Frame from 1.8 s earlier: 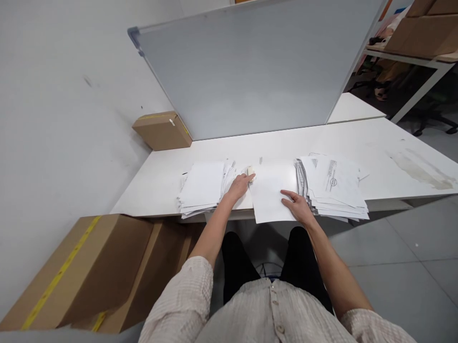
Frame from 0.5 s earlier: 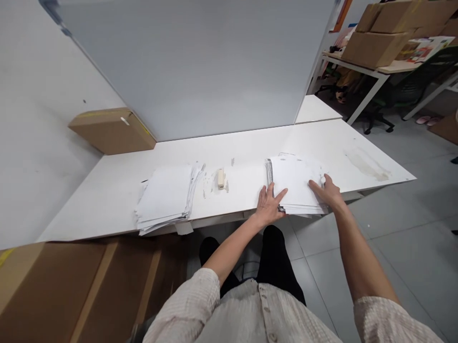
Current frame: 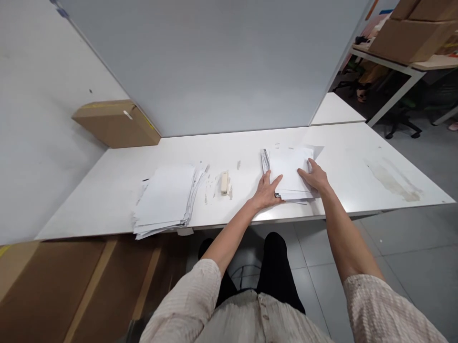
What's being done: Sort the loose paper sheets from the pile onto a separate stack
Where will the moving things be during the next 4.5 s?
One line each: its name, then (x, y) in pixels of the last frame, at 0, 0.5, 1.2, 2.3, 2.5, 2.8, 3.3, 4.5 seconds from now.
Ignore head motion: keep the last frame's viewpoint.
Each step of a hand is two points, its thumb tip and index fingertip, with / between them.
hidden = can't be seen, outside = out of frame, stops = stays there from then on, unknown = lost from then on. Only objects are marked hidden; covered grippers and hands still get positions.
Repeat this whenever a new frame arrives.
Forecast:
blank white paper sheet: (166, 195) (166, 195) (168, 197) (229, 230) (228, 231) (228, 233) (235, 229) hidden
blank white paper sheet: hidden hidden hidden (169, 195) (169, 197) (169, 197) (201, 215) (232, 216)
left hand: (285, 203)/(281, 177) (250, 204)/(248, 187) (177, 222)/(179, 217) (180, 218)/(176, 209) (178, 219)/(177, 213) (174, 217)/(175, 215) (212, 243)/(218, 236) (212, 228)/(213, 213)
right hand: (299, 171)/(310, 160) (317, 173)/(328, 164) (236, 247)/(235, 233) (235, 241)/(233, 236) (236, 240)/(234, 235) (235, 240)/(233, 235) (241, 233)/(237, 230) (246, 228)/(244, 224)

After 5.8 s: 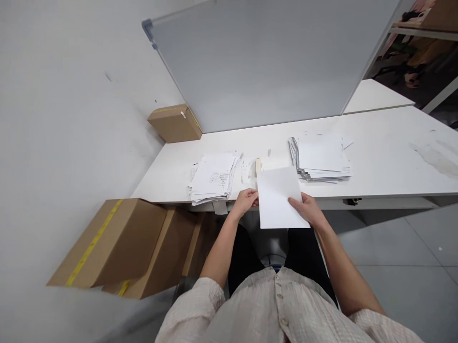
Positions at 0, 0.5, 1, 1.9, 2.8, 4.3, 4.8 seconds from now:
blank white paper sheet: (281, 197) (278, 196) (275, 193) hidden (322, 153) stops
white paper sheet with faint print: (213, 174) (213, 174) (213, 174) (213, 174) (213, 174) (276, 192) (276, 192)
left hand: (260, 192)/(260, 194) (251, 178)/(255, 169) (252, 180)/(257, 171) (248, 183)/(253, 169) (226, 186)/(220, 181) (227, 192)/(223, 184) (218, 186)/(219, 187)
right hand: (291, 199)/(288, 195) (284, 198)/(283, 197) (282, 195)/(281, 193) unknown

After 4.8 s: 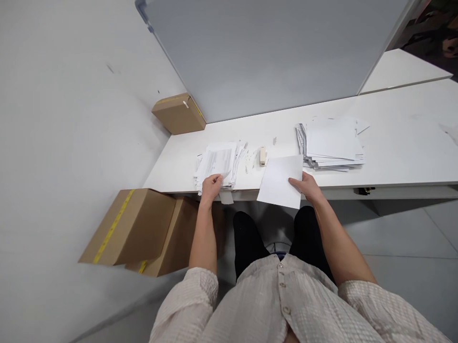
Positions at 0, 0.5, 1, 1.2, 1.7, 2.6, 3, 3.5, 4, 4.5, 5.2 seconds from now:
white paper sheet with faint print: (281, 181) (292, 180) hidden hidden hidden hidden hidden hidden hidden hidden hidden
paper sheet with gray printed table: (218, 163) (268, 178) (282, 185) (285, 185) (275, 166) (281, 164) (282, 161) (287, 191) (282, 182) (283, 183) (322, 144)
left hand: (221, 176)/(223, 176) (278, 200)/(283, 194) (288, 210)/(294, 205) (268, 189)/(264, 179) (255, 168)/(256, 166) (262, 168)/(263, 169) (261, 166)/(261, 171) (254, 174)/(256, 169) (256, 169)/(260, 159) (254, 173)/(260, 160) (253, 173)/(254, 162)
right hand: (290, 180)/(290, 173) (294, 178)/(291, 180) (291, 186)/(291, 182) (294, 185)/(292, 181) (291, 168)/(288, 166) (292, 169)/(289, 164) (293, 168)/(291, 166) (295, 190)/(293, 189) (289, 181)/(290, 182) (289, 181)/(289, 181) (347, 134)/(360, 135)

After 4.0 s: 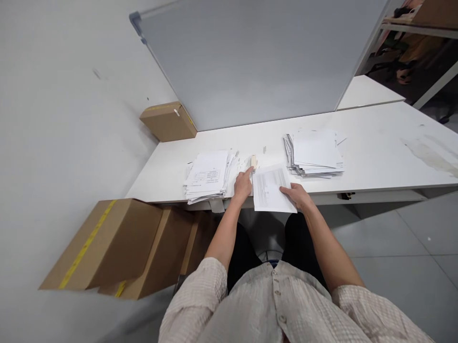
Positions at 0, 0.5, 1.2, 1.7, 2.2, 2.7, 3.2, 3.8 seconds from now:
paper sheet with gray printed table: (273, 189) (274, 190) (308, 153) stops
paper sheet with printed form: (207, 172) (207, 172) (207, 172) (207, 172) (206, 172) (266, 183) (273, 186) (273, 187)
left hand: (248, 177)/(252, 167) (246, 180)/(252, 168) (245, 181)/(246, 169) (222, 190)/(218, 182) (211, 182)/(215, 183) (233, 192)/(234, 186) (217, 185)/(215, 181) (210, 180)/(211, 180)
right hand: (280, 188)/(280, 189) (280, 188)/(280, 188) (329, 145)/(340, 146) (268, 184)/(267, 184) (267, 183)/(266, 185) (274, 189)/(271, 187) (280, 190)/(278, 186) (279, 191)/(277, 187)

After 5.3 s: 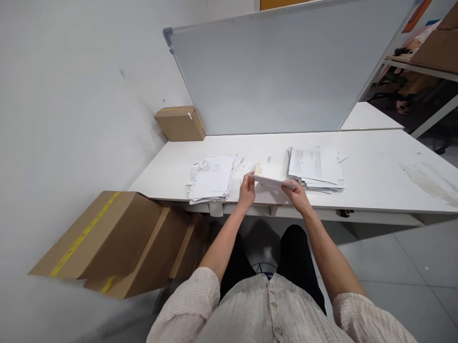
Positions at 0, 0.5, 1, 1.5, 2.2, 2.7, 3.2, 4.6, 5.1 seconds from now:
paper sheet with text and diagram: (272, 188) (276, 177) (276, 184) (273, 202) (272, 198) (298, 185) hidden (314, 168) (314, 168)
paper sheet with small printed table: (213, 176) (213, 176) (213, 176) (213, 176) (213, 176) (213, 176) (213, 176) (215, 173) (248, 179)
left hand: (253, 178)/(256, 173) (256, 175)/(257, 181) (259, 184)/(258, 191) (252, 183)/(256, 174) (251, 183)/(257, 176) (248, 186)/(255, 173) (248, 185)/(254, 174) (220, 187)/(220, 185) (253, 200)/(256, 199)
right hand: (284, 187)/(281, 182) (283, 184)/(280, 179) (286, 192)/(284, 189) (281, 205)/(280, 203) (279, 201)/(278, 199) (307, 189)/(306, 187) unknown

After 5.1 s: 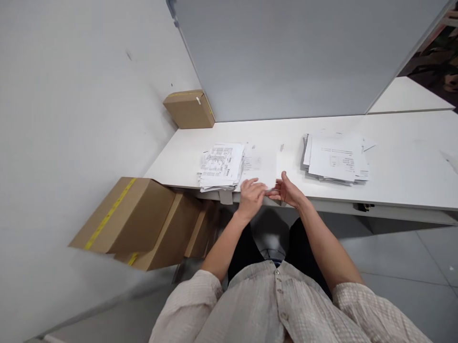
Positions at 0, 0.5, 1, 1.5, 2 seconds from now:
paper sheet with small printed table: (259, 169) (273, 181) stops
left hand: (264, 190)/(267, 189) (234, 176)/(231, 172) (233, 177)/(230, 173) (225, 176)/(228, 177) (229, 175)/(229, 177)
right hand: (279, 175)/(269, 182) (281, 183)/(279, 181) stops

